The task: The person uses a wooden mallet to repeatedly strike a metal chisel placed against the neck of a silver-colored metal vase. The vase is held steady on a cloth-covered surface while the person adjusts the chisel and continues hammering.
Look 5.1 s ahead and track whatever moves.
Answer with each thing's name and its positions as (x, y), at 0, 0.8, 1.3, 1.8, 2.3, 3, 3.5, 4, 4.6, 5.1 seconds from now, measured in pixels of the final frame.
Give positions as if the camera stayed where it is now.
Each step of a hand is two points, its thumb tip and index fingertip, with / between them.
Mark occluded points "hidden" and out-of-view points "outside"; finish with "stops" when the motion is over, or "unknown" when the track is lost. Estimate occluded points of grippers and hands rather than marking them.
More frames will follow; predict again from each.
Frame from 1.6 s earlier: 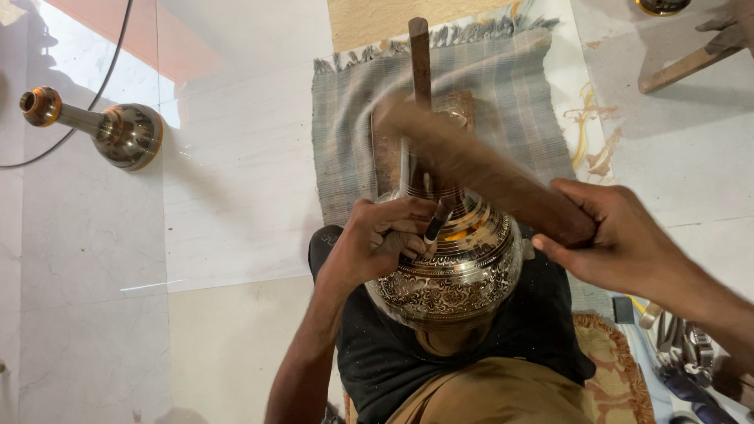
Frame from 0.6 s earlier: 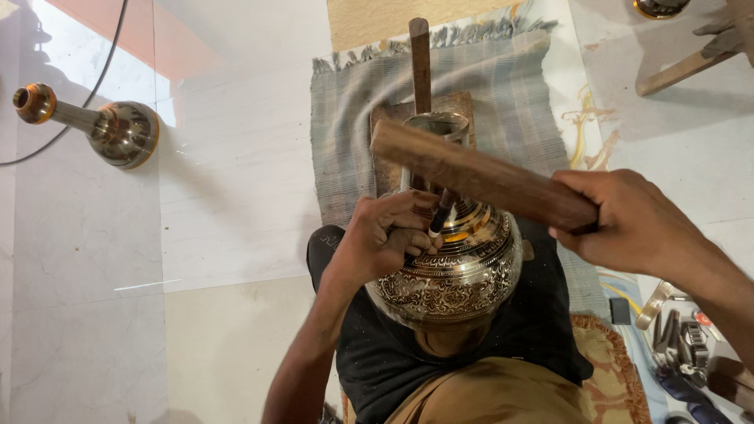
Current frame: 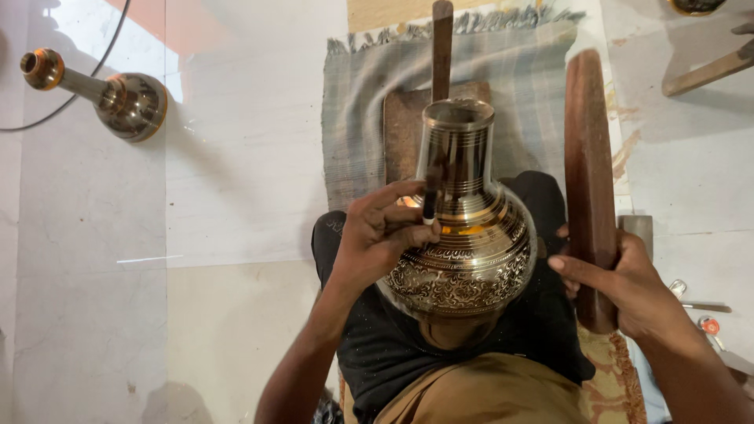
wooden mallet stick: (590, 188) (515, 119) (484, 171) (497, 160) (510, 150) (546, 114) (504, 164) (553, 101) (495, 137) (488, 171)
small metal chisel: (430, 203) (445, 207) (445, 216) (451, 217) (451, 221) (455, 208) (457, 210) (436, 208) (438, 215) (438, 214)
engraved silver metal vase: (457, 241) (456, 247) (453, 253) stops
left hand: (428, 228)/(428, 183) (415, 222)/(445, 185) (414, 226)/(449, 197) (417, 230)/(456, 200) (418, 225)/(456, 203) (423, 224)/(453, 190) (424, 224)/(450, 192) (414, 224)/(434, 189) (407, 227)/(436, 194) (416, 224)/(442, 195)
right hand: (556, 263)/(562, 241) (549, 236)/(550, 196) (568, 263)/(566, 218) (556, 261)/(566, 226) (561, 259)/(568, 226) (563, 239)/(567, 213) (576, 248)/(559, 221) (549, 222)/(562, 192) (556, 234)/(563, 204) (588, 254)/(576, 220)

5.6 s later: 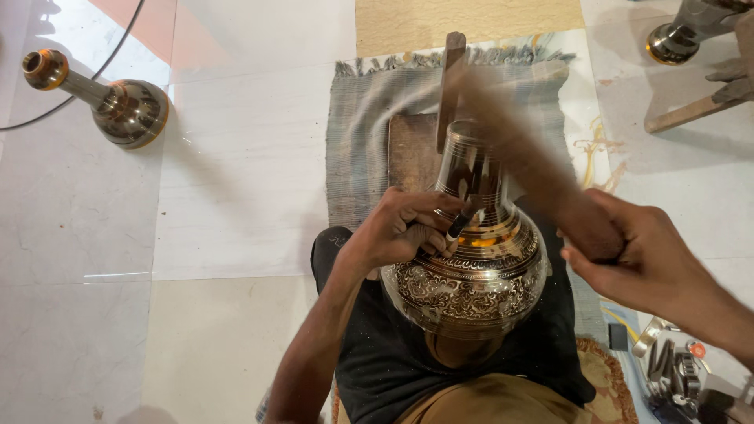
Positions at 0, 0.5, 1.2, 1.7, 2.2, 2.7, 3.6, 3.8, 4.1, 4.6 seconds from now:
wooden mallet stick: (533, 165) (527, 181) (534, 152) (557, 99) (567, 110) (519, 174) (494, 165) (497, 166) (525, 129) (527, 165)
right hand: (568, 253)/(570, 230) (584, 256)/(592, 232) (555, 241)/(560, 217) (555, 223)/(562, 198) (577, 224)/(585, 202) (544, 258)/(562, 236) (558, 234)/(556, 211) (560, 235)/(563, 217) (549, 227)/(550, 213) (563, 241)/(565, 220)

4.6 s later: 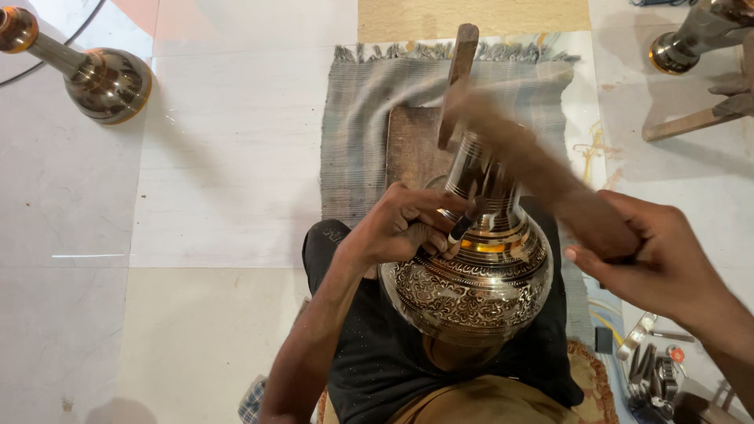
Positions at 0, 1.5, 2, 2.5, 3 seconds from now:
wooden mallet stick: (542, 174) (553, 182) (621, 109) (545, 163) (547, 192)
small metal chisel: (463, 225) (473, 213) (469, 219) (471, 218) (471, 224)
left hand: (427, 231)/(471, 208) (446, 229)/(476, 195) (443, 228)/(474, 197) (431, 227)/(474, 200) (434, 232)/(476, 204)
right hand: (572, 255)/(575, 233) (598, 260)/(602, 238) (591, 248)/(612, 229) (586, 241)/(601, 220) (621, 271)/(620, 252)

